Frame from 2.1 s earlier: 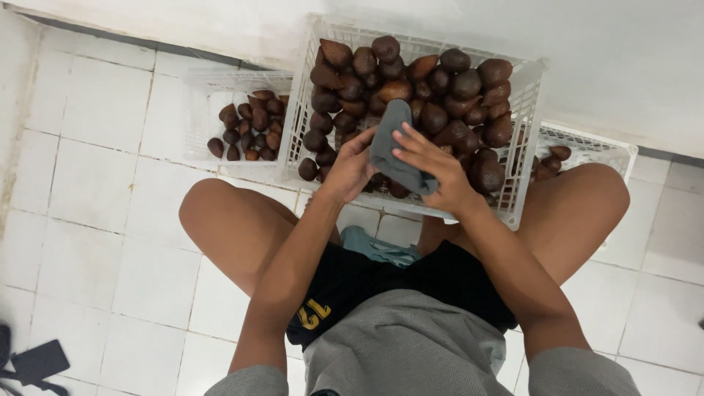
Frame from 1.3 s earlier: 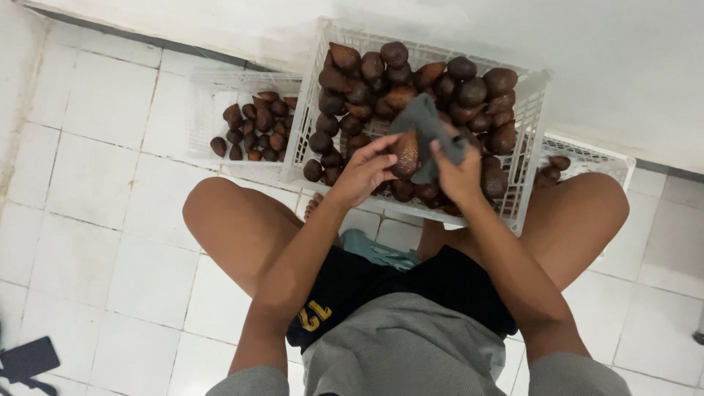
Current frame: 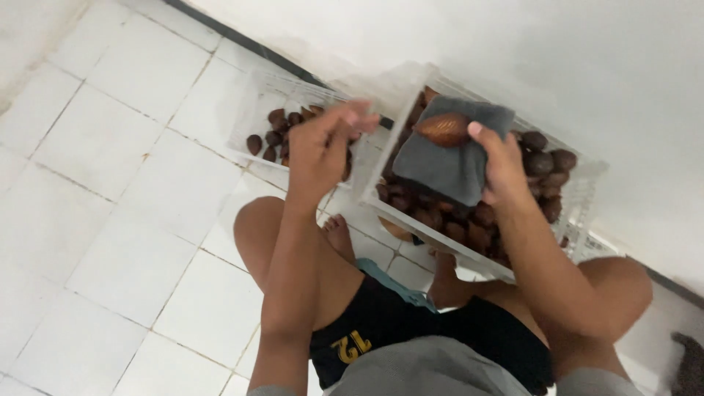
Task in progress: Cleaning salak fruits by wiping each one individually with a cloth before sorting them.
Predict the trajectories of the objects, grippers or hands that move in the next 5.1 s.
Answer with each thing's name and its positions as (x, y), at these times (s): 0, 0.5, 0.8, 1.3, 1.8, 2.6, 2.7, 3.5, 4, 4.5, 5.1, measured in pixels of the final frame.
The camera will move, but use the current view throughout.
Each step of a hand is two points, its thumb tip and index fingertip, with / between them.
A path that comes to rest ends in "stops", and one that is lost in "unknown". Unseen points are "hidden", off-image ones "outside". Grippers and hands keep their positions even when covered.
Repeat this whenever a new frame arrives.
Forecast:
gray cloth: (449, 160) (310, 75) (307, 125) (315, 144) (310, 103) (449, 125) (482, 149) (610, 213) (606, 221) (596, 216) (540, 212)
brown salak fruit: (444, 130) (274, 56) (283, 108) (278, 103) (273, 98) stops
brown salak fruit: hidden hidden hidden hidden hidden (429, 207) (429, 207) (429, 207) hidden hidden (516, 203)
left hand: (356, 113)/(370, 110) (237, 87)/(221, 69) (244, 87)/(229, 77) (253, 82)/(236, 78) (261, 86)/(243, 79) (273, 97)/(282, 76) (282, 105)/(300, 78) (425, 177)/(435, 168) (418, 208)/(421, 200) (413, 205)/(424, 193) (508, 213)/(525, 190)
right hand: (471, 124)/(477, 120) (297, 48)/(304, 55) (289, 102)/(308, 100) (310, 124)/(328, 131) (298, 92)/(314, 89) (460, 102)/(467, 99) (497, 128)/(504, 128) (648, 221)/(636, 207) (641, 229)/(634, 216) (630, 221)/(624, 212) (579, 220)/(567, 213)

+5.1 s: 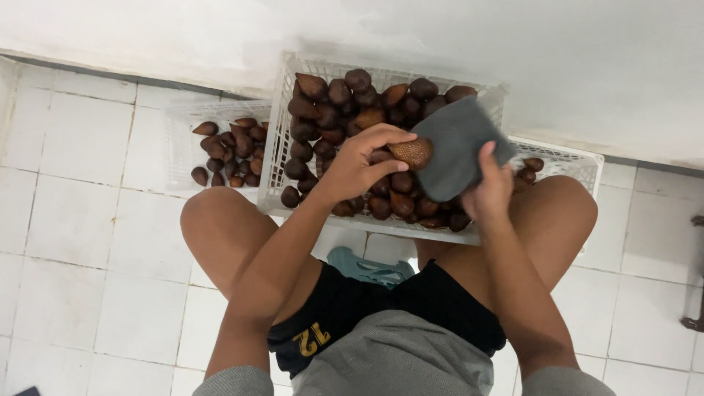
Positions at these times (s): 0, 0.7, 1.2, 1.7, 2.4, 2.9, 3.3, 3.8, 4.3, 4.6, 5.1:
gray cloth: (460, 148) (434, 163) (437, 161) (435, 162) (437, 151) (429, 162) (429, 165) (426, 161) (414, 162) (423, 160) (432, 159)
brown salak fruit: (411, 152) (413, 155) (424, 149) (418, 154) (404, 149) (407, 151) (409, 156) (400, 156) (395, 166) (415, 167) (410, 150)
left hand: (408, 163)/(415, 136) (413, 168)/(417, 143) (395, 149)/(397, 138) (397, 153)/(401, 155) (410, 165)/(411, 136) (408, 161)/(406, 135) (402, 154)/(412, 136) (407, 167)/(406, 139) (408, 163)/(408, 159) (423, 173)/(425, 155) (415, 161)/(408, 137)
right hand: (493, 144)/(488, 140) (429, 168)/(433, 151) (435, 161)/(444, 146) (426, 168)/(436, 154) (454, 152)/(448, 140) (441, 156)/(433, 149) (431, 160)/(432, 150) (447, 154)/(428, 143) (423, 184)/(412, 141) (455, 153)/(434, 130) (471, 140)/(429, 133)

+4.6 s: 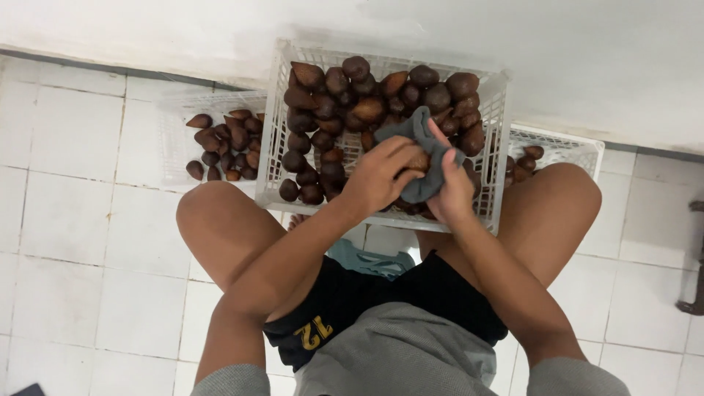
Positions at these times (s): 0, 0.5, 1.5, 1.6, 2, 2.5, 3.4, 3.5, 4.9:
gray cloth: (421, 154) (431, 153) (419, 146) (423, 145) (435, 148) (425, 166) (424, 146) (419, 136) (417, 141)
brown salak fruit: (414, 161) (409, 144) (413, 162) (414, 164) (426, 155) (421, 161) (405, 123) (398, 122) (392, 134)
left hand: (422, 167)/(423, 149) (414, 154)/(406, 130) (421, 163)/(406, 150) (426, 167)/(421, 165) (427, 165)/(410, 135) (427, 171)/(430, 152) (401, 137)/(399, 119) (393, 134)/(397, 114) (393, 132)/(398, 118)
right hand: (454, 146)/(432, 123) (471, 133)/(427, 126) (409, 177)/(416, 136) (432, 160)/(427, 132) (460, 137)/(446, 119) (443, 133)/(423, 134) (433, 148)/(435, 114) (407, 155)/(419, 116) (411, 153)/(415, 124)

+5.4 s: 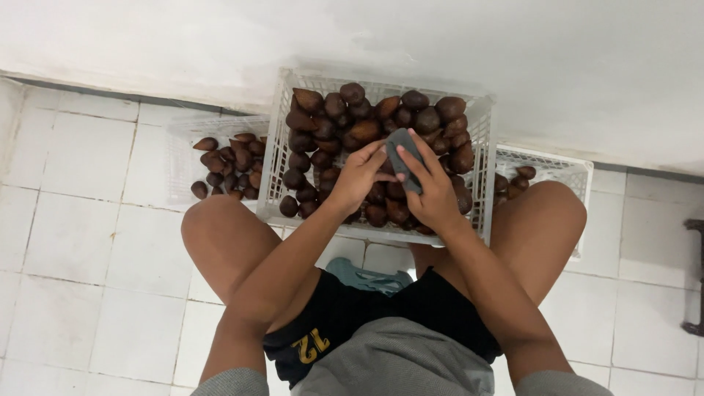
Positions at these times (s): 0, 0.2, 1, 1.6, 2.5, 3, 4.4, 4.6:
gray cloth: (404, 157) (410, 162) (417, 166) (413, 166) (411, 156) (425, 153) (406, 159) (416, 161)
brown salak fruit: (389, 151) (389, 152) (403, 159) (404, 162) (391, 149) (399, 150) hidden (397, 157)
left hand: (384, 148)/(396, 141) (379, 144)/(392, 141) (396, 153)/(406, 146) (401, 160)/(407, 148) (393, 146)/(399, 134) (395, 148)/(402, 137) (388, 148)/(394, 133) (397, 155)/(400, 136)
right hand: (400, 170)/(397, 143) (412, 162)/(411, 138) (430, 148)/(421, 137) (433, 148)/(418, 144) (406, 181)/(412, 146) (446, 149)/(443, 133) (405, 172)/(404, 143) (417, 160)/(415, 140)

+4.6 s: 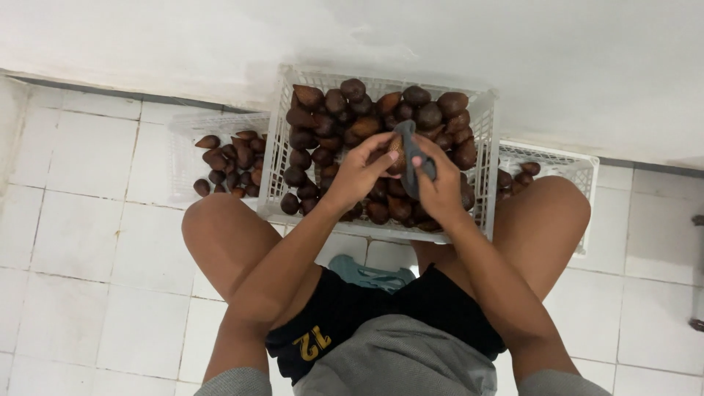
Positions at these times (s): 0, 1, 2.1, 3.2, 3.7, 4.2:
gray cloth: (414, 157) (411, 176) (407, 174) (419, 169) (417, 172) (430, 163)
brown salak fruit: (395, 154) (391, 151) (380, 147) (389, 151) (395, 170) (384, 165)
left hand: (395, 152)/(398, 132) (390, 148)/(398, 131) (386, 142)/(395, 128) (402, 156)/(395, 132) (401, 178)/(396, 158) (390, 174)/(385, 155)
right hand: (415, 156)/(412, 136) (422, 155)/(416, 137) (420, 159)/(414, 143) (438, 147)/(430, 135) (407, 169)/(413, 146) (430, 153)/(443, 138)

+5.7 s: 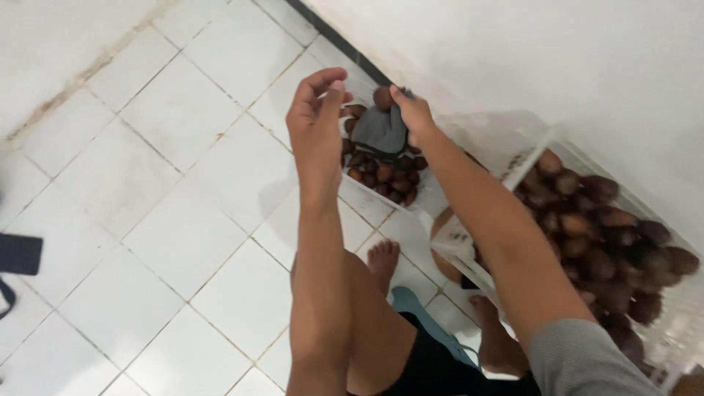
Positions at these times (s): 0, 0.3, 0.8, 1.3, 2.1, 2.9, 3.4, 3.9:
gray cloth: (382, 129) (372, 166) (385, 142) (402, 108) (598, 276) (617, 293) (610, 267) (613, 295)
brown salak fruit: (383, 98) hidden hidden hidden (363, 132) stops
left hand: (338, 89)/(344, 74) (339, 80)/(341, 65) (345, 73)/(348, 58) (352, 73)/(375, 81) (586, 252)/(577, 237) (610, 288)/(602, 259) (617, 275)/(593, 249) (624, 292)/(617, 263)
right hand: (395, 88)/(391, 96) (370, 132)/(377, 146) (364, 132)/(371, 142) (412, 78)/(411, 76) (637, 276)/(640, 235) (679, 310)/(697, 287) (700, 351)/outside (630, 311)/(651, 280)

